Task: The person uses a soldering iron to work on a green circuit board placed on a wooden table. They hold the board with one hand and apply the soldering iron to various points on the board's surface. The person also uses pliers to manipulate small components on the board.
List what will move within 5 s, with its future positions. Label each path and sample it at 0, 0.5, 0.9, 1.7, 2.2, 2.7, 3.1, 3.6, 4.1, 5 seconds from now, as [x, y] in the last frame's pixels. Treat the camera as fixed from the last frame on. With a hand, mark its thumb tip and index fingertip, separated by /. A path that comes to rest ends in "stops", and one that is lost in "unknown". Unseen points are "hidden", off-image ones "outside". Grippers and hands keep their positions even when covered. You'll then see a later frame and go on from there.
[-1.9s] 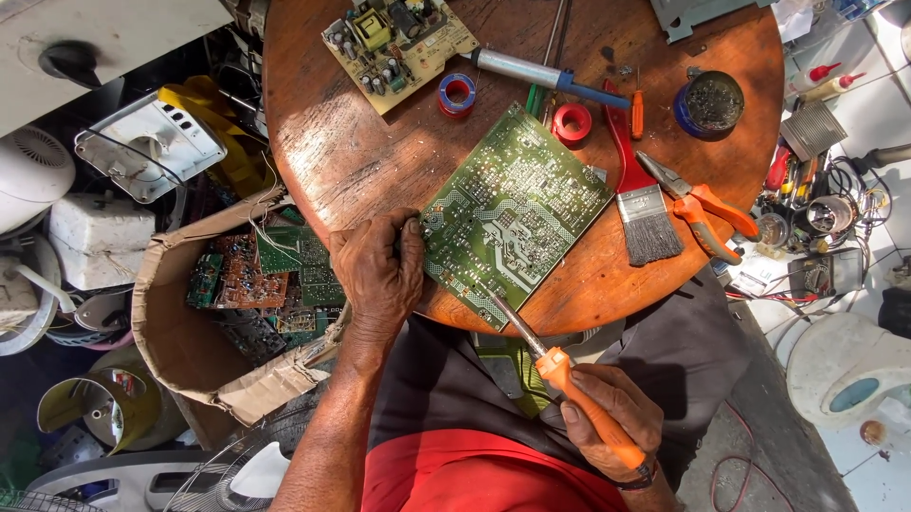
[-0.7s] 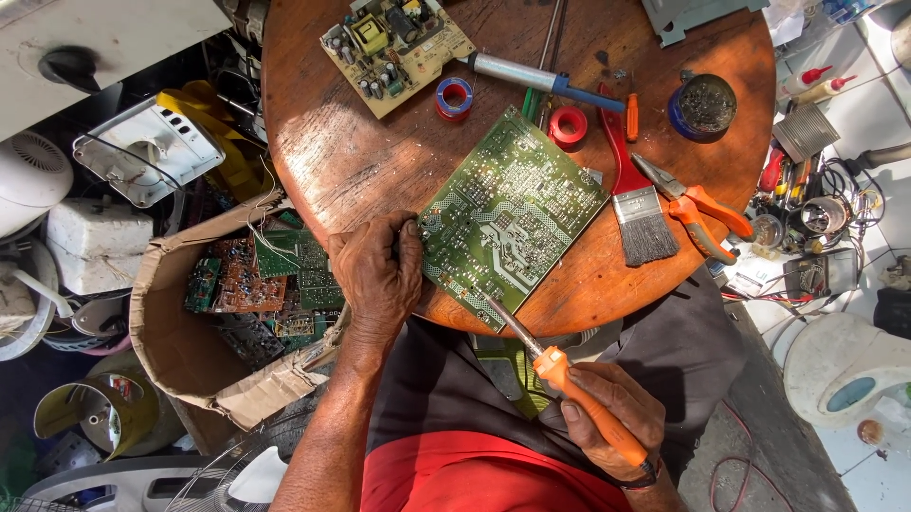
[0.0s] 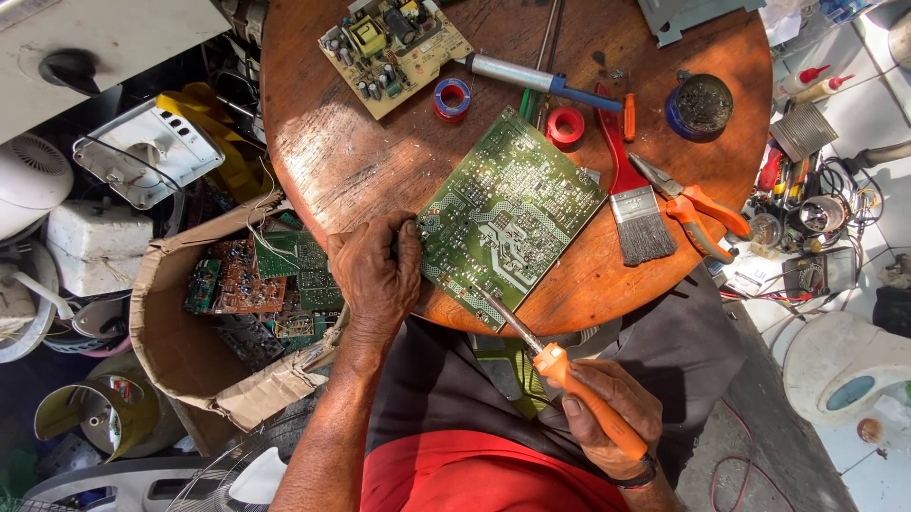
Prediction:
orange-handled soldering iron: [559, 373] [563, 372] [561, 369] [730, 180] [629, 351] [550, 388] [551, 382] [548, 382] [553, 379] [559, 373]
right hand: [567, 399]/[574, 368] [572, 399]/[576, 368] [574, 393]/[575, 364] [711, 193]/[727, 172] [644, 385]/[654, 358] [550, 419]/[558, 389] [551, 409]/[560, 381] [549, 409]/[556, 381] [557, 408]/[565, 378] [568, 400]/[571, 371]

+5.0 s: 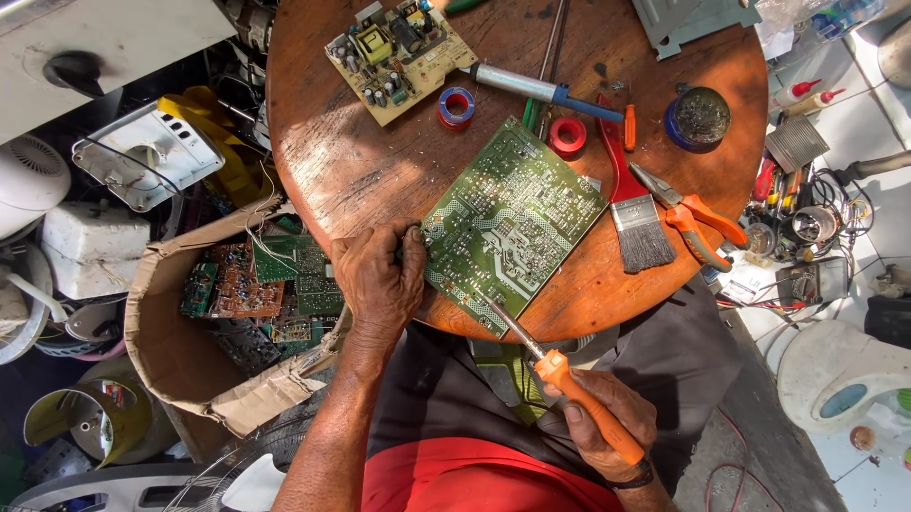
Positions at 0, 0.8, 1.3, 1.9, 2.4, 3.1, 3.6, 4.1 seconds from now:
orange-handled soldering iron: [561, 378] [565, 377] [566, 375] [656, 344] [643, 336] [617, 373] [567, 376] [569, 368]
right hand: [570, 405]/[573, 376] [576, 404]/[580, 374] [578, 402]/[582, 372] [712, 368]/[681, 351] [690, 345]/[655, 357] [644, 395]/[636, 376] [573, 398]/[579, 378] [580, 389]/[581, 373]

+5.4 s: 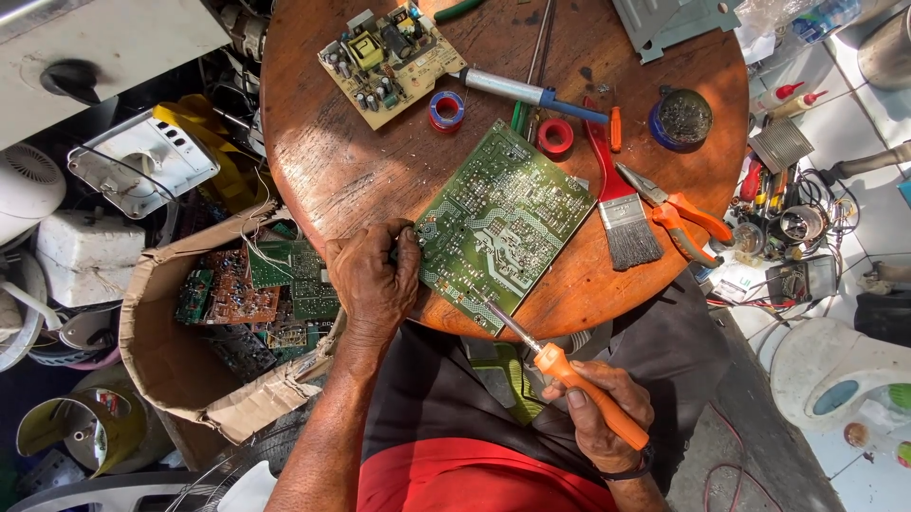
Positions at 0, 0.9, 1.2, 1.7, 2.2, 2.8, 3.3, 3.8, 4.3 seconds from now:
orange-handled soldering iron: [559, 368] [559, 366] [555, 372] [557, 370] [552, 376] [545, 384] stops
right hand: [569, 392]/[574, 373] [573, 384]/[573, 366] [566, 393]/[568, 370] [569, 393]/[570, 369] [561, 402]/[566, 377] [546, 409]/[555, 384] [547, 416]/[556, 393] [545, 412]/[551, 391] [547, 410]/[552, 385]

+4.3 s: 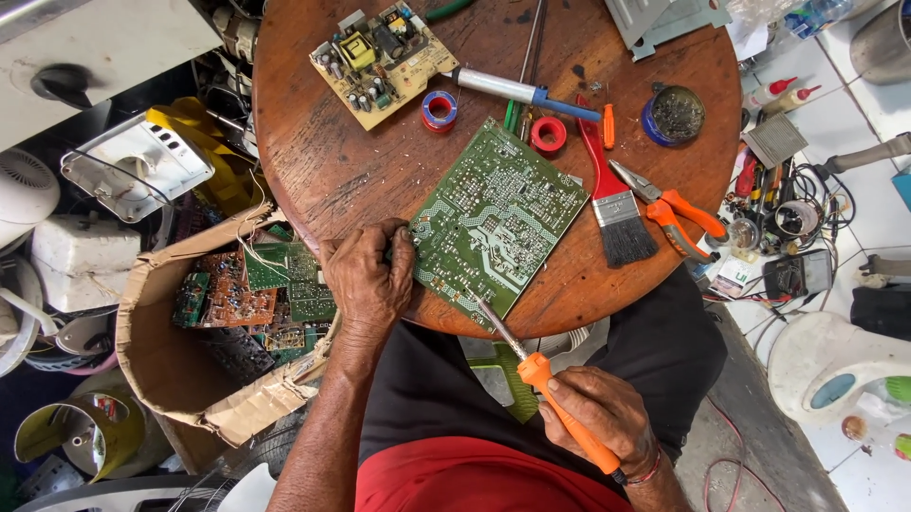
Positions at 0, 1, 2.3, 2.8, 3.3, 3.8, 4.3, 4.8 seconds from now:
orange-handled soldering iron: [541, 380] [554, 369] [710, 375] [719, 395] [713, 383] [710, 399] [601, 406] [665, 393]
large green circuit board: [490, 225] [491, 224] [515, 241] [528, 245] [546, 243] [490, 262] [474, 230] [521, 213]
left hand: [401, 232]/[405, 229] [403, 230]/[406, 231] [429, 271]/[433, 243] [460, 255]/[454, 233] [489, 266]/[480, 244] [424, 310]/[422, 264] [396, 258]/[381, 208] [450, 218]/[448, 201]
right hand: [543, 408]/[548, 383] [564, 392]/[568, 366] [746, 406]/[731, 381] [758, 428]/[739, 403] [750, 416]/[734, 392] [750, 438]/[738, 409] [626, 440]/[625, 405] [689, 435]/[688, 403]

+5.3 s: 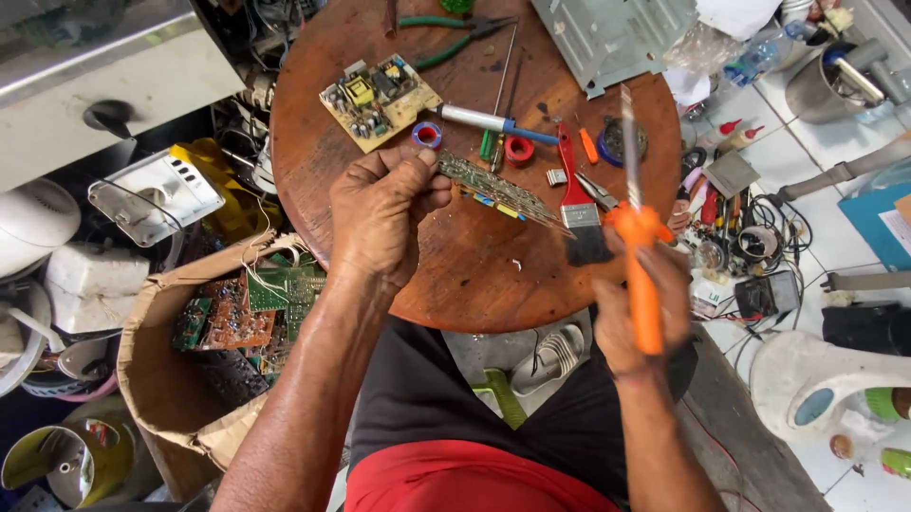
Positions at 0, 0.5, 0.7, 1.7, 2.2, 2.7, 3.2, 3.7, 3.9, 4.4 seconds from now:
orange-handled soldering iron: [639, 230] [565, 186] [516, 257] [655, 247] [652, 223] [662, 232] [659, 193] [686, 206] [648, 289] [533, 336]
large green circuit board: [498, 195] [481, 187] [466, 225] [446, 210] [439, 216] [440, 217] [437, 217] [444, 215] [446, 213] [449, 206]
left hand: [431, 152]/[429, 157] [403, 177]/[402, 169] [391, 198]/[387, 203] [382, 198]/[385, 183] [374, 201]/[377, 195] [375, 201]/[377, 188] [372, 202]/[374, 191] [377, 200]/[383, 188] [381, 197]/[387, 184] [384, 191]/[391, 178]
right hand: [603, 282]/[644, 255] [527, 222]/[555, 195] [486, 292]/[504, 274] [652, 264]/[674, 243] [654, 264]/[647, 215] [651, 265]/[657, 224] [653, 220]/[653, 183] [683, 225]/[695, 206] [690, 312]/[668, 289] [530, 363]/[543, 342]

